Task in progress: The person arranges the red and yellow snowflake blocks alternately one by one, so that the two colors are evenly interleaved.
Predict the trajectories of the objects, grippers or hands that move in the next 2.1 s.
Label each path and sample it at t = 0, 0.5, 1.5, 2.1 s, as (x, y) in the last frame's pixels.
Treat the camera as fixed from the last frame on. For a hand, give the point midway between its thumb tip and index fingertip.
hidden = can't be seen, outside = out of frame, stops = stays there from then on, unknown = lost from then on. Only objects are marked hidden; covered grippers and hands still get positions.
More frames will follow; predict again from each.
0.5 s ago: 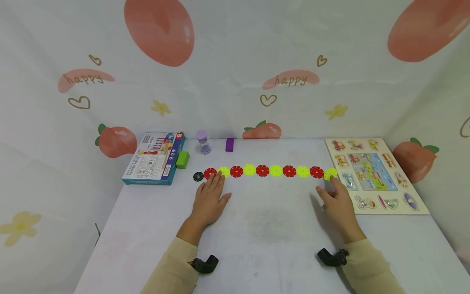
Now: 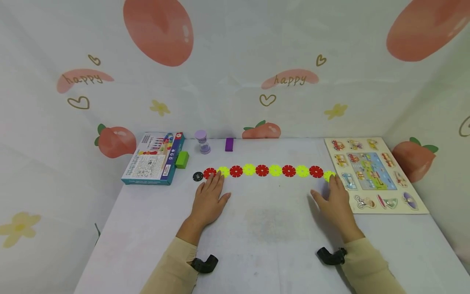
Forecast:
right hand: (321, 184) (313, 187) (305, 182) (315, 177)

